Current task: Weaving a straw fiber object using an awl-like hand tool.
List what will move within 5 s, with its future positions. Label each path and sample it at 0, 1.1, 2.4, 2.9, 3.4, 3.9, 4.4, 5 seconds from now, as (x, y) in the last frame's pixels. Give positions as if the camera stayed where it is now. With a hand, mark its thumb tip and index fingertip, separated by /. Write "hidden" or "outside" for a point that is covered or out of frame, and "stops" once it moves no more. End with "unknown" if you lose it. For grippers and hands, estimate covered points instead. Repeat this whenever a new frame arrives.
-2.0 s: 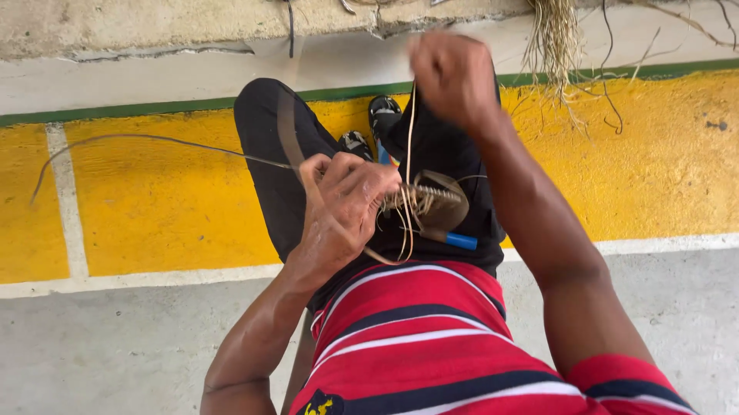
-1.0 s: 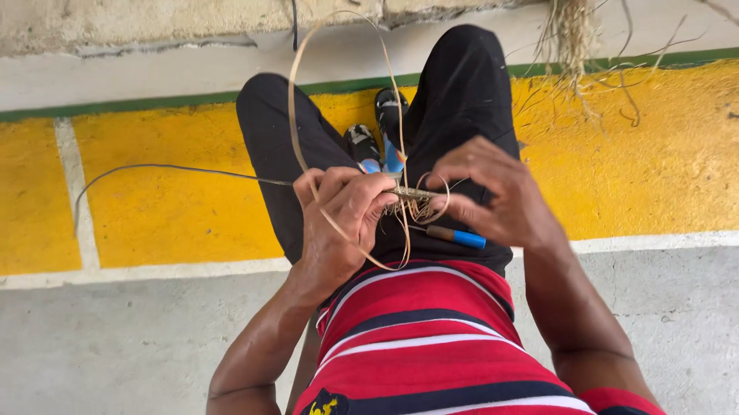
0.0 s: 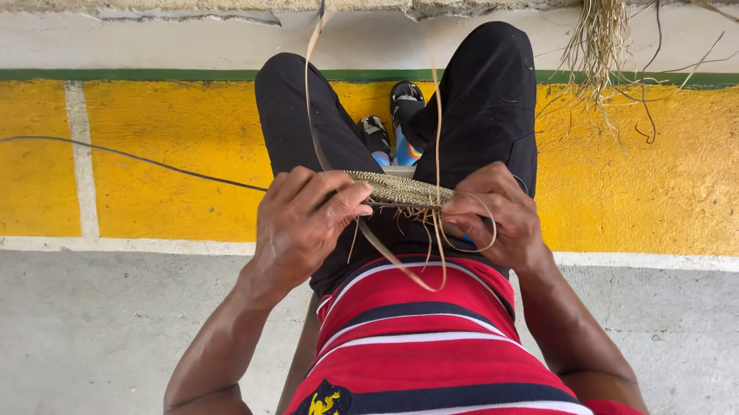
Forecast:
oval woven straw piece: (393, 191) (383, 187) (418, 178) (414, 183) (425, 176) (425, 173) (434, 174) (435, 175)
long pale straw strand: (312, 110) (440, 132) (374, 53) (382, 44) (403, 64) (423, 75) (407, 118) (481, 95)
left hand: (370, 214)/(371, 190) (375, 217)/(377, 201) (406, 167)/(421, 148) (406, 165)/(426, 144) (408, 167)/(438, 147) (417, 161)/(437, 141) (417, 164)/(444, 151) (421, 153)/(422, 136)
right hand: (445, 219)/(456, 205) (440, 226)/(429, 210) (441, 161)/(443, 150) (435, 168)/(436, 159) outside/(437, 18) outside (449, 6)/(434, 11) outside

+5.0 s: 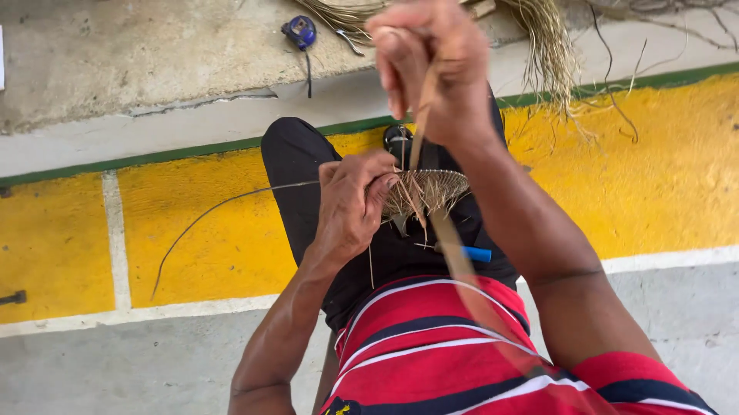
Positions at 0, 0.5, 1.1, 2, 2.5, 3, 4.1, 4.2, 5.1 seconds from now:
oval woven straw piece: (409, 193) (391, 200) (394, 217) (394, 213) (392, 209) (383, 206) (384, 207) (385, 207) (402, 210)
long pale straw strand: (425, 121) (538, 176) (534, 221) (559, 241) (423, 117) (390, 124) (393, 106) (428, 72) (434, 114)
left hand: (394, 177)/(392, 162) (393, 176)/(408, 161) (402, 212)/(429, 191) (403, 206)/(403, 195) (407, 199)/(407, 182) (409, 194)/(398, 172) (395, 182)/(393, 175) (396, 183)/(393, 176) (410, 193)/(411, 185)
right hand: (389, 37)/(379, 31) (422, 137)/(412, 143) (424, 125)/(420, 125) (430, 162)/(425, 167) (435, 12)/(436, 6) (418, 198)/(423, 192) (409, 189)/(408, 184) (407, 192)/(408, 186) (448, 19)/(452, 34)

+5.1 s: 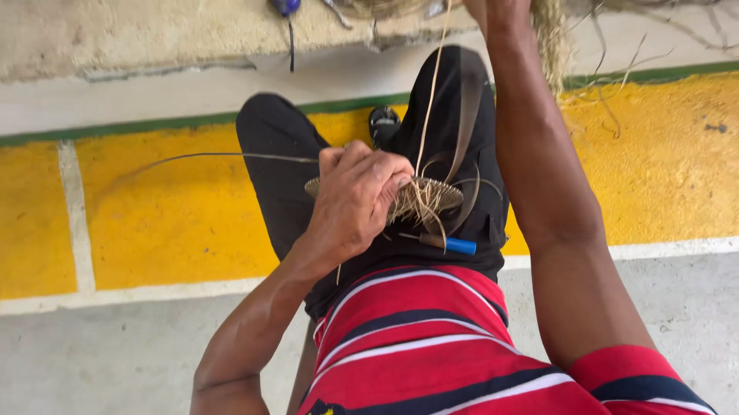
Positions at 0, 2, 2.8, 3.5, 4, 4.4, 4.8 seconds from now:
oval woven straw piece: (398, 197) (407, 184) (394, 189) (387, 187) (392, 180) stops
long pale straw strand: (432, 92) hidden (527, 184) (435, 59) (400, 80) (410, 84) (409, 83)
left hand: (408, 179)/(409, 171) (416, 164)/(428, 143) (408, 183)/(423, 160) (408, 183)/(425, 163) (403, 168)/(422, 143) (392, 161)/(411, 129) (390, 159)/(407, 129)

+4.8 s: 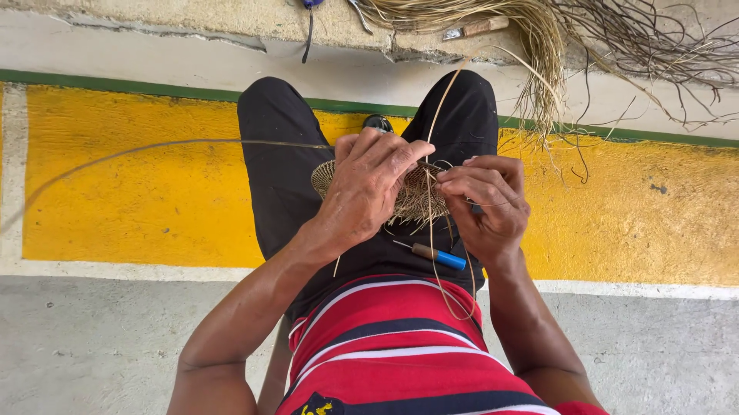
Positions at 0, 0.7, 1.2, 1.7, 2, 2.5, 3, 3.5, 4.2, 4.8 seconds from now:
oval woven straw piece: (402, 191) (413, 196) (420, 200) (406, 190) (409, 191) (407, 200) (415, 197) (413, 190) (409, 198) (408, 197)
long pale straw strand: (441, 101) (515, 90) (483, 91) (459, 94) (507, 144) (448, 118) (458, 159) (440, 125) (439, 194) (472, 239)
left hand: (406, 171)/(432, 145) (418, 173)/(428, 164) (420, 181)/(436, 172) (412, 182)/(444, 169) (413, 175)/(443, 163) (418, 182)/(447, 170) (421, 183)/(452, 168) (419, 178)/(448, 166) (415, 173)/(444, 155) (424, 179)/(445, 160)
right hand: (437, 184)/(447, 185) (500, 142)/(496, 130) (456, 138)/(450, 163) (435, 136)/(437, 151) (469, 13)/(449, 44) (465, 27)/(471, 30) (454, 121)/(450, 121) outside/(457, 1) (437, 158)/(429, 157) (454, 117)/(445, 135)

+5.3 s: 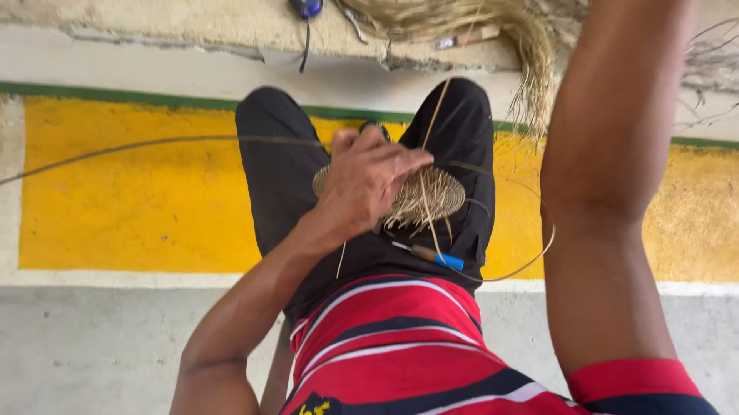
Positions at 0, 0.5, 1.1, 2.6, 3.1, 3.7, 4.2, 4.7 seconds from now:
long pale straw strand: (439, 110) (419, 181) (418, 178) (436, 110) (475, 175) (410, 123) (412, 108) (420, 145)
left hand: (406, 177)/(430, 159) (399, 161)/(420, 134) (400, 158)/(415, 137) (420, 178)/(419, 172) (412, 173)/(415, 167) (405, 184)/(428, 170) (401, 182)/(426, 165) (408, 186)/(430, 173)
right hand: (499, 12)/(503, 19) (444, 171)/(454, 171) (433, 169)/(440, 173) (450, 56)/(453, 80) (436, 150)/(429, 156) (430, 143)/(421, 158) (430, 104)/(412, 114) (425, 32)/(420, 35)

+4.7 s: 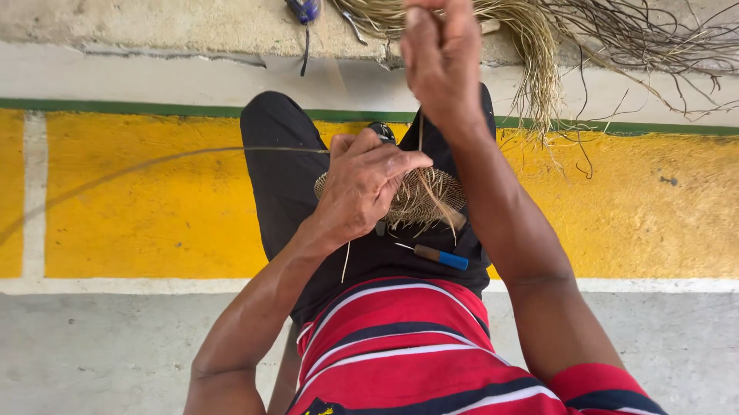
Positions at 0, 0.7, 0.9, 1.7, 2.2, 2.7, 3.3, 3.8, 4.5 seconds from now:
long pale straw strand: (420, 133) (454, 107) (469, 112) (435, 152) (437, 121) (449, 126) (458, 170) (443, 99) (462, 95)
left hand: (407, 176)/(429, 162) (407, 167)/(417, 156) (414, 175)/(433, 160) (408, 189)/(413, 178) (410, 178)/(410, 171) (418, 167)/(414, 162) (409, 176)/(433, 170) (410, 171)/(431, 160) (418, 173)/(440, 165)
right hand: (416, 13)/(411, 17) (529, 22)/(494, 29) (436, 147)/(425, 148) (437, 117)/(431, 121) (436, 132)/(426, 151) (485, 96)/(483, 122) (438, 80)/(446, 103) (430, 124)/(432, 144) (437, 120)/(425, 132)

